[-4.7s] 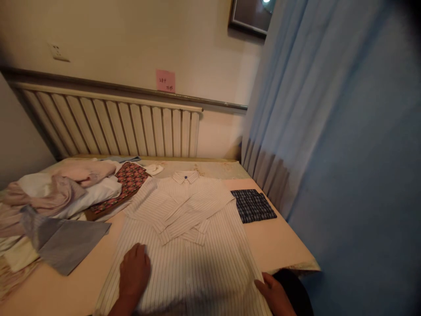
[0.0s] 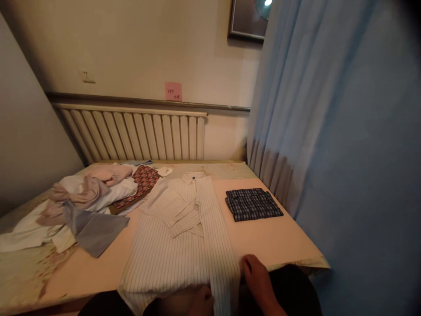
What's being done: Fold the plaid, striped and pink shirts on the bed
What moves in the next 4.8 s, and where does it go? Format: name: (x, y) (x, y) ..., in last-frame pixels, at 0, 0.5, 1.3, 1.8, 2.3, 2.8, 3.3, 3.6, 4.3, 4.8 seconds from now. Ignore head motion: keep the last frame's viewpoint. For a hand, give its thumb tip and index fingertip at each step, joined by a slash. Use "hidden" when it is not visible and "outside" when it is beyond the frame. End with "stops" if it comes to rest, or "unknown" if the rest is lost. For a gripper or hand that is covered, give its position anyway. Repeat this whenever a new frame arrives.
white striped shirt: (186, 239) (183, 236) (181, 222) (180, 221) (183, 228) (183, 238) (185, 238) (186, 238) (187, 236) (195, 235)
left hand: (217, 301)/(211, 300) (198, 236)/(200, 239) (194, 201)/(194, 199) (214, 209)/(212, 201) (208, 215)/(207, 209) (134, 273)/(130, 270) unknown
right hand: (243, 262)/(240, 265) (225, 243)/(222, 229) (225, 243)/(221, 228) (224, 245)/(221, 229) (224, 243)/(221, 230) stops

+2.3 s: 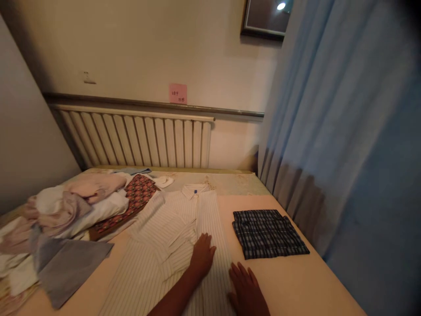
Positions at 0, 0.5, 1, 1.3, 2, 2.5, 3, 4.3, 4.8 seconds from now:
white striped shirt: (178, 265) (177, 280) (179, 279) (181, 279) (180, 292) (192, 284) (193, 277) (192, 235) (195, 239)
left hand: (212, 248)/(210, 237) outside unknown

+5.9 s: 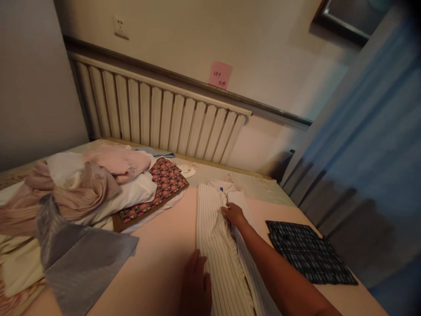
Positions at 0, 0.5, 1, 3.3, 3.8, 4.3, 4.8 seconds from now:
white striped shirt: (227, 250) (228, 254) (230, 261) (240, 295) (237, 282) (240, 279) (245, 286)
left hand: (202, 275)/(205, 259) (201, 274)/(203, 259) (201, 271)/(203, 255) (201, 268)/(200, 253) (202, 276)/(200, 252) (234, 300)/(234, 274) outside/(243, 303)
right hand: (223, 207)/(226, 205) (227, 223)/(226, 216) (231, 232)/(228, 225) outside outside/(258, 304) outside/(260, 303) outside/(260, 305)

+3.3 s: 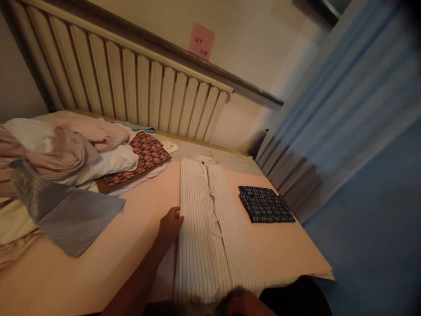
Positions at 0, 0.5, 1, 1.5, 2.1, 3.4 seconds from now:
white striped shirt: (210, 230) (209, 224) (212, 222) (215, 226) (220, 234) (222, 247)
left hand: (181, 217)/(180, 209) (182, 222)/(180, 208) (206, 234)/(207, 220) (213, 254)/(212, 235) (210, 310)/(221, 287) outside
right hand: (229, 298)/(229, 307) (227, 253)/(223, 234) (228, 253)/(225, 234) (225, 254)/(225, 235) (227, 299)/(225, 274) outside

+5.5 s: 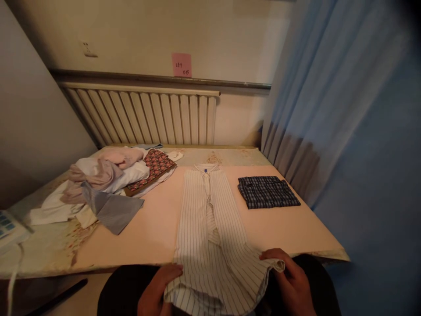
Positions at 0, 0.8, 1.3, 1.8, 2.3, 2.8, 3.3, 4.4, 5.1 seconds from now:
white striped shirt: (212, 230) (208, 209) (209, 208) (209, 210) stops
left hand: (171, 291)/(178, 275) (185, 199)/(184, 203) (179, 226)/(178, 231) (174, 239)/(175, 239) (173, 243)/(175, 244) stops
right hand: (273, 262)/(265, 262) (233, 198)/(232, 200) (243, 217)/(241, 214) (247, 230)/(243, 223) (247, 231)/(244, 224) (247, 233)/(244, 227) stops

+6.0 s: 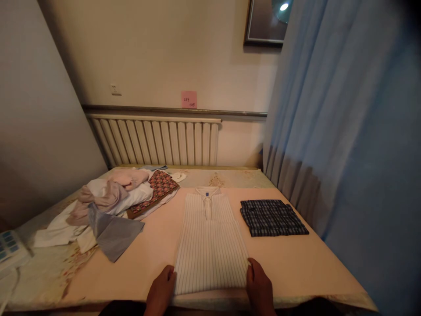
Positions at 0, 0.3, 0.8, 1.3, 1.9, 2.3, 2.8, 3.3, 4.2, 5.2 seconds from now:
left hand: (172, 272)/(174, 277) (172, 272)/(174, 277) (172, 272)/(174, 276) (172, 272)/(174, 277) (172, 272)/(174, 277) (172, 272)/(175, 276) (173, 272)/(174, 277) (172, 272)/(175, 277) (172, 272)/(175, 276) (180, 252)/(178, 260)
right hand: (251, 267)/(249, 260) (251, 267)/(249, 260) (250, 267)/(249, 260) (251, 267)/(249, 260) (250, 267)/(249, 260) (251, 267)/(249, 260) (251, 267)/(249, 260) (250, 267)/(249, 260) (250, 267)/(249, 260) (244, 249)/(244, 242)

